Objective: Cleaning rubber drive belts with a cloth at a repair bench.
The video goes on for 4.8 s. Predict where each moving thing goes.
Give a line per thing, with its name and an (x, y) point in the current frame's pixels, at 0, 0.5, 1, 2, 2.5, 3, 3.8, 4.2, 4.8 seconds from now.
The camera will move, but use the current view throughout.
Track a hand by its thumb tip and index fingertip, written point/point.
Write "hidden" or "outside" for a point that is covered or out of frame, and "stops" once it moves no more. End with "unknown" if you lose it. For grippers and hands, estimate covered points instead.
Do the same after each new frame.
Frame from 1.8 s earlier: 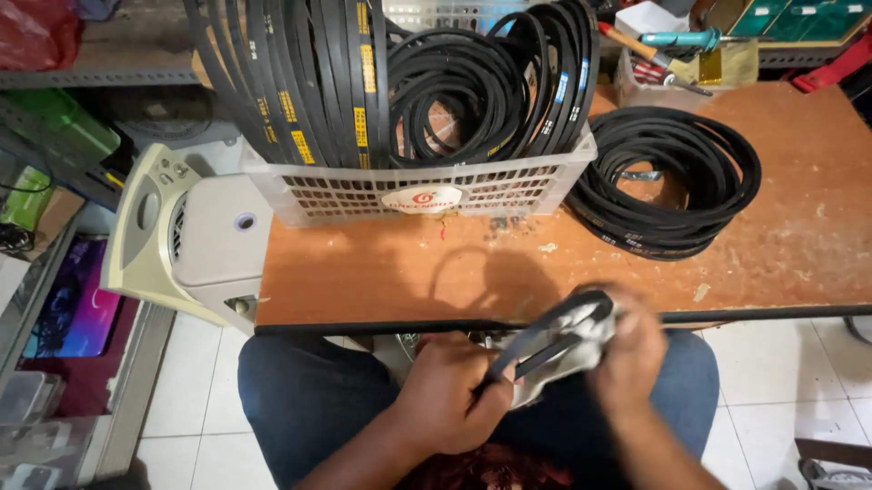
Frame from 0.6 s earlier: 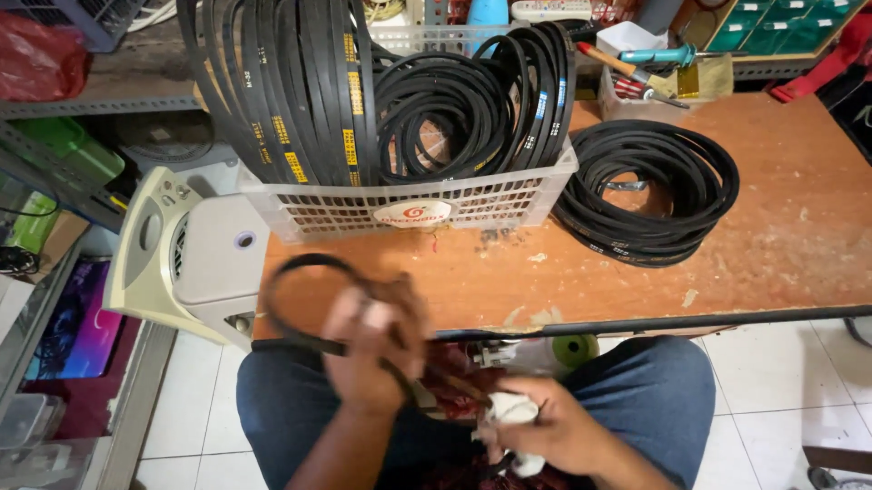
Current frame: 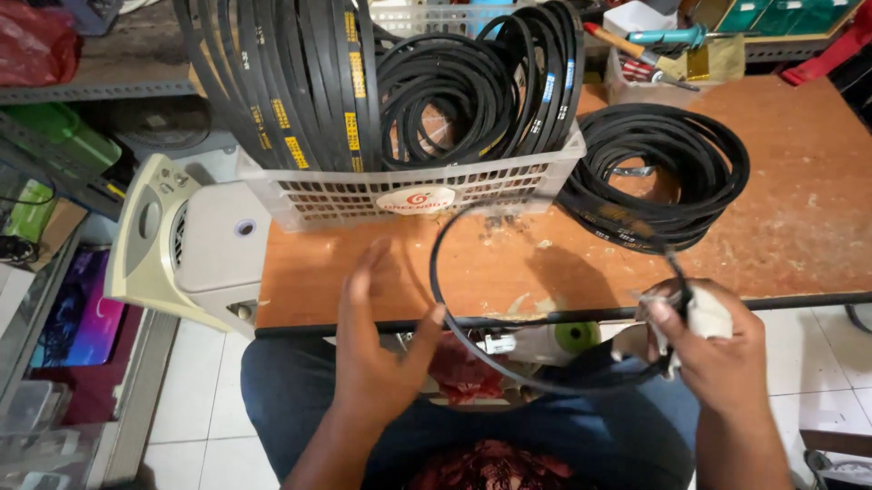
black rubber drive belt: (559, 293) (551, 403) (500, 362) (590, 320) (700, 165) hidden hidden hidden hidden
white cleaning cloth: (692, 324) (614, 403) (593, 371) (697, 265) (730, 241) (658, 250) (529, 268) stops
left hand: (442, 317)/(382, 254) (549, 411)/(537, 391) (448, 363)/(452, 344) (446, 340)/(461, 317) (408, 285)/(382, 256) (412, 286)/(378, 259) (485, 152)/(504, 115) (492, 136)/(488, 133) (495, 147)/(483, 137)
right hand: (649, 314)/(653, 306) (603, 420)/(567, 390) (569, 380)/(566, 352) (686, 255)/(692, 245) (776, 176)/(786, 194) unknown

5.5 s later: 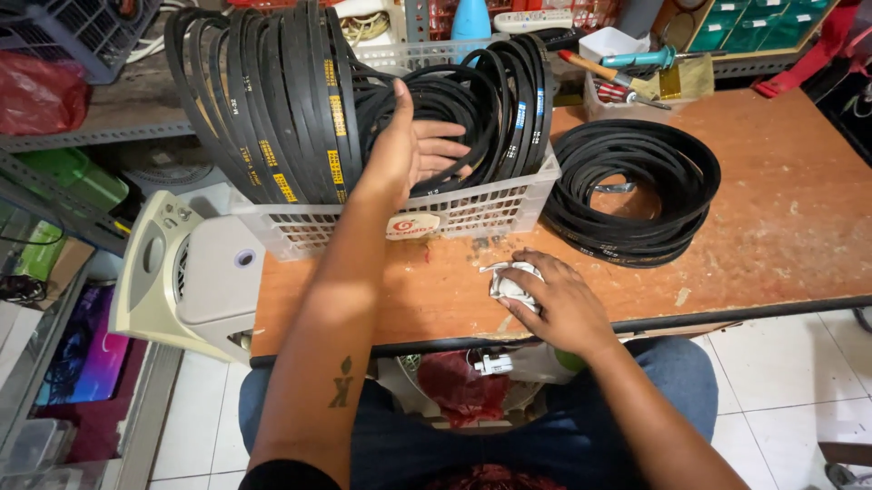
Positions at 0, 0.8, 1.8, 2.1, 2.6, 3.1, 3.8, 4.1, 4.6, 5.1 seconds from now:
black rubber drive belt: hidden (440, 99) (472, 290) (476, 303) (453, 278) (465, 308) (514, 306) (498, 290) (461, 266) (451, 297)
white cleaning cloth: (515, 283) (516, 283) (595, 273) (550, 306) (511, 270) (523, 310) (591, 260) (567, 249) (557, 253) (585, 273)
left hand: (393, 83)/(466, 131) (450, 126)/(449, 97) (438, 325)/(437, 314) (489, 327)/(496, 316) (432, 324)/(438, 310) (486, 384)/(487, 379) (480, 343)/(478, 284) (454, 311)/(462, 288) (427, 292)/(407, 247) (330, 285)/(338, 270)
right hand: (506, 300)/(499, 273) (505, 301)/(501, 272) (595, 277)/(595, 263) (534, 324)/(522, 301) (506, 289)/(507, 255) (514, 303)/(519, 292) (598, 262)/(561, 223) (569, 240)/(546, 223) (539, 251)/(529, 250) (557, 263)/(564, 254)

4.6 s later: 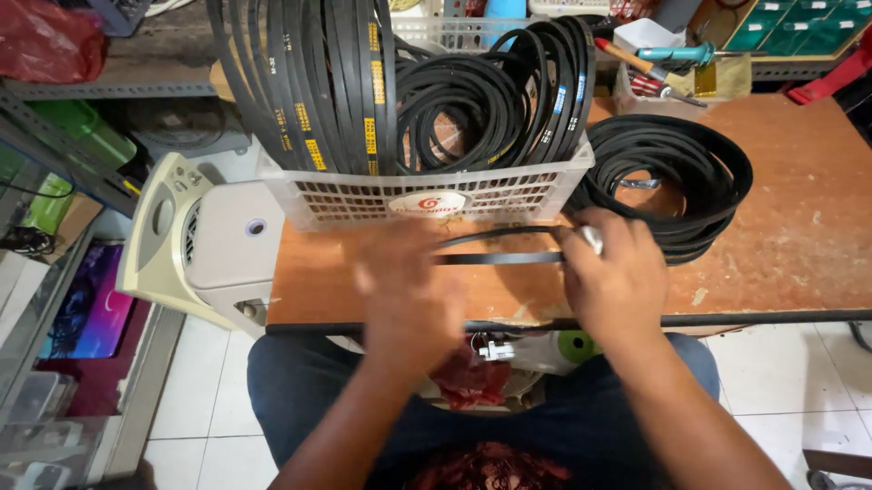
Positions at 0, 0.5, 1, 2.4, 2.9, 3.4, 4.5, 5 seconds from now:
black rubber drive belt: (490, 248) (474, 279) (588, 242) (679, 173) (679, 173) (679, 173) hidden hidden
white cleaning cloth: (589, 241) (612, 264) (705, 282) (633, 257) (812, 195) hidden (686, 56) (686, 56)
left hand: (453, 272)/(439, 224) (353, 258)/(361, 243) (400, 264)/(416, 242) (416, 281)/(405, 256) (420, 282)/(411, 256) (422, 274)/(415, 246) (420, 279)/(411, 251) (420, 276)/(410, 252)
right hand: (570, 238)/(560, 236) (583, 252)/(592, 244) (706, 247)/(713, 243) (633, 236)/(648, 215) (815, 139)/(822, 130) unknown

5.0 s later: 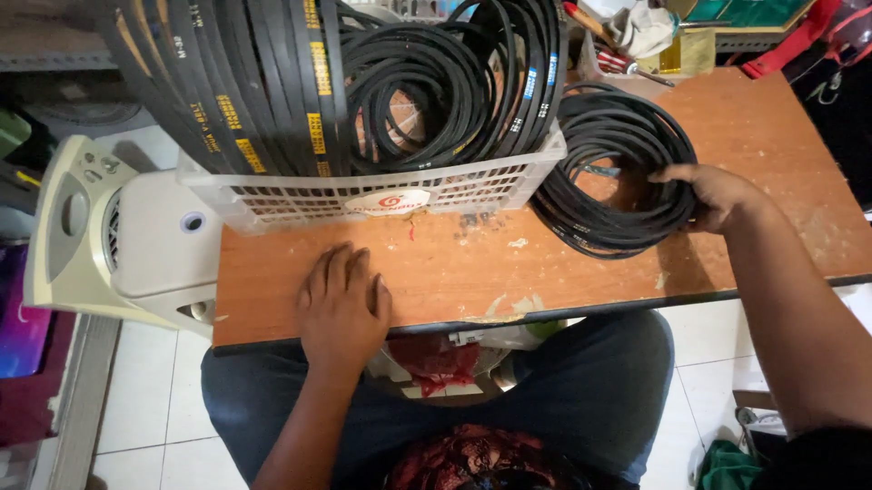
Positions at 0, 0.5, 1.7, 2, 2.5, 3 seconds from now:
stack of coiled black belts: (613, 171) (624, 174) (685, 18) (433, 58) (479, 53) (522, 49)
left hand: (377, 279)/(364, 252) (373, 283)/(363, 256) (370, 282)/(360, 259) (371, 283)/(360, 258) (371, 284)/(361, 258) (465, 128)/(446, 61)
right hand: (653, 178)/(654, 186) (679, 195)/(697, 211) (838, 46)/outside (483, 19)/outside unknown

